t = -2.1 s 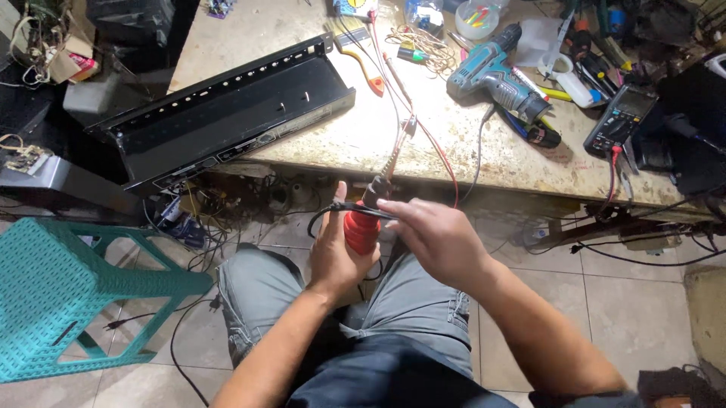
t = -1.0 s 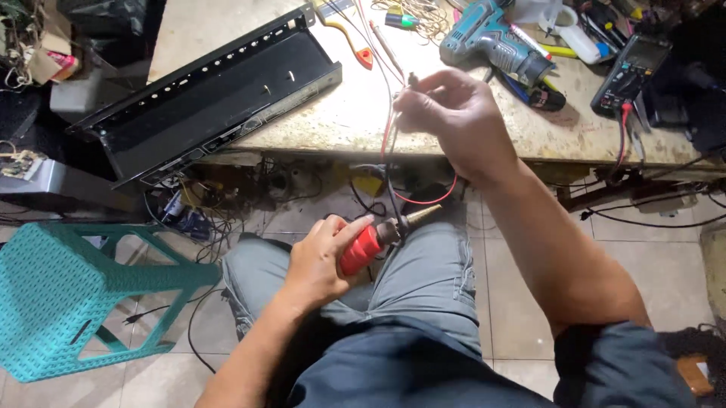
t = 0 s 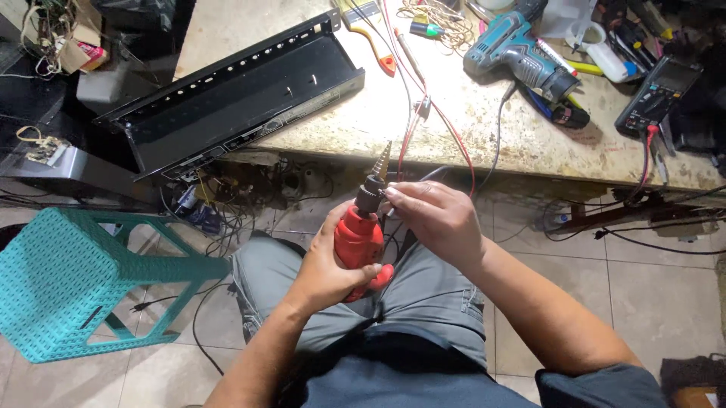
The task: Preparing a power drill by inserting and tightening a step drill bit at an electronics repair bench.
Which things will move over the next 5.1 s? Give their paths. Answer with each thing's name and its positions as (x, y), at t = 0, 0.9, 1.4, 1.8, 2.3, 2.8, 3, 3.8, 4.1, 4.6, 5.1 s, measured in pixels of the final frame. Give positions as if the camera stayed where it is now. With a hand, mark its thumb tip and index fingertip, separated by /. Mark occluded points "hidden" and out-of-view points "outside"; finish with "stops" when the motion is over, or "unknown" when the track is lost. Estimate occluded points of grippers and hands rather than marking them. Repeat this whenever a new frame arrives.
red corded power drill: (358, 238) (372, 230) (367, 225) (370, 237) (368, 243) (371, 262) (369, 271) (311, 269) (278, 265) (289, 254) (292, 257)
small metal chuck key: (386, 194) (397, 192) (388, 179) (389, 185) (385, 194) (382, 202) (381, 207) (367, 196) hidden hidden hidden
left hand: (383, 273)/(359, 203) (393, 259)/(368, 199) (389, 251)/(360, 195) (395, 272)/(369, 207) (394, 276)/(371, 202) (401, 291)/(377, 224) (395, 296)/(369, 235) (341, 290)/(319, 227) (302, 274)/(273, 222) (307, 251)/(281, 217) (311, 258)/(281, 221)
right hand: (394, 203)/(387, 198) (399, 197)/(393, 175) (396, 177)/(392, 161) (407, 195)/(385, 182) (388, 196)/(389, 159) (375, 211)/(395, 185) (367, 209)/(398, 203) (370, 184)/(386, 186) (358, 262)/(350, 253) (355, 303)/(348, 261) (355, 307)/(342, 264)

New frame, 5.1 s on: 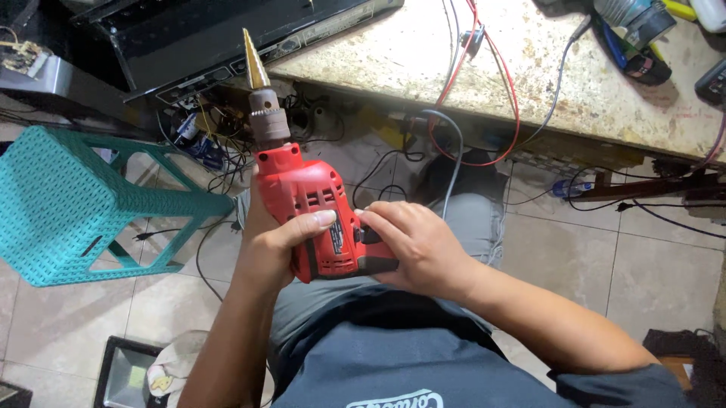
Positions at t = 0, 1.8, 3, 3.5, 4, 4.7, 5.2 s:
red corded power drill: (309, 210) hidden hidden hidden outside (133, 281) (137, 273)
drill power cord with plug: hidden (286, 188) (42, 203) (264, 200) (287, 121) (293, 136) (280, 134)
left hand: (332, 214)/(298, 168) outside unknown
right hand: (371, 266)/(362, 221) (326, 187)/(339, 185) (129, 228)/(154, 225) (299, 190)/(306, 190) (290, 163)/(269, 143) (279, 143)/(279, 144) (268, 148)/(272, 138)

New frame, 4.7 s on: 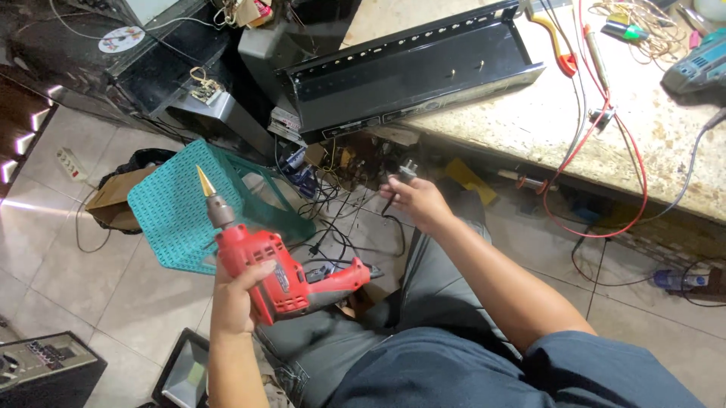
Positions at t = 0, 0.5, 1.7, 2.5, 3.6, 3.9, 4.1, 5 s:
red corded power drill: (267, 272) (273, 265) (294, 277) (288, 281) (404, 235) (474, 229) (501, 230) (482, 208)
drill power cord with plug: (405, 176) (396, 172) (390, 152) (395, 144) stops
left hand: (270, 267)/(250, 233) (288, 273)/(256, 232) (312, 276)/(288, 255) (295, 264)/(287, 258) (400, 217)/(393, 210) (480, 208)/(472, 203) (515, 209)/(507, 203) (490, 182)/(479, 184)
right hand: (391, 180)/(388, 181) (383, 183)/(386, 175) (384, 145)/(383, 158) (335, 312)/(305, 260) (412, 280)/(429, 213) (452, 271)/(490, 223) (472, 273)/(517, 233) (458, 251)/(498, 205)

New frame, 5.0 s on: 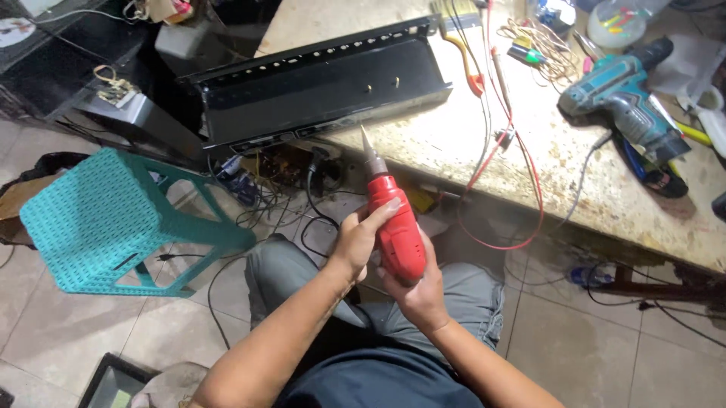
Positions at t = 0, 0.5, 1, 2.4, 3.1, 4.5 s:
red corded power drill: (397, 229) (378, 212) (381, 242) (381, 224) (377, 210) (368, 207)
left hand: (400, 206)/(396, 204) (380, 187)/(376, 191) (380, 219)/(381, 221) (315, 75)/(295, 38) (332, 78)/(300, 50) (325, 78)/(302, 49)
right hand: (375, 273)/(414, 225) (359, 253)/(396, 210) (368, 283)/(401, 242) (368, 264)/(401, 214) (365, 248)/(396, 201) (351, 243)/(390, 198)

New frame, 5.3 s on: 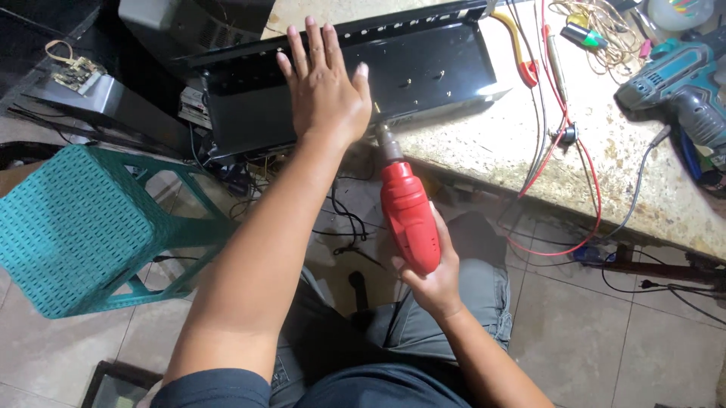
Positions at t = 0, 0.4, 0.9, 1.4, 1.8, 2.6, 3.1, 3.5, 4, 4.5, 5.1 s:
red corded power drill: (410, 216) (426, 251) (432, 272) (419, 266) (419, 252) (416, 228) (413, 218) stops
left hand: (360, 67)/(326, 23) (356, 61)/(323, 24) (443, 250)/(427, 241) (439, 238)/(428, 238) (441, 224)/(423, 224) (355, 47)/(319, 14) (366, 56)/(335, 15) (366, 56)/(335, 13) (364, 55)/(333, 12) (365, 54)/(334, 17) (367, 48)/(330, 13)
right hand: (397, 259)/(430, 205) (412, 295)/(445, 241) (417, 316)/(458, 261) (402, 314)/(443, 257) (399, 293)/(444, 244) (403, 271)/(440, 227) (398, 260)/(436, 216) (399, 259)/(433, 216) (396, 259)/(431, 217) stops

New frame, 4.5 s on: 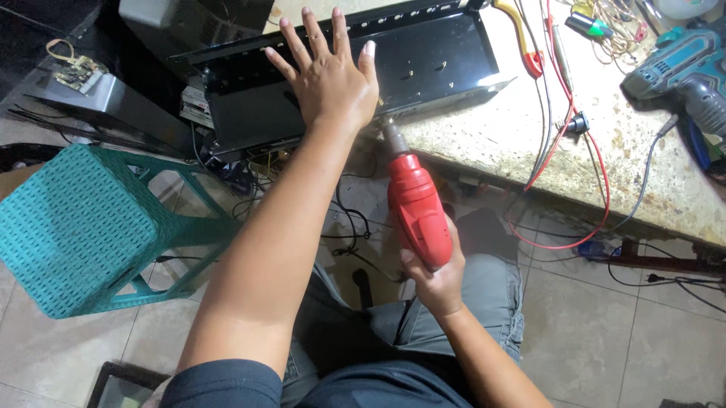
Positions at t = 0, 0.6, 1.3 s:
red corded power drill: (419, 210) (415, 210) (428, 227)
right hand: (406, 253)/(437, 212) (404, 255)/(431, 213) (421, 272)/(441, 236)

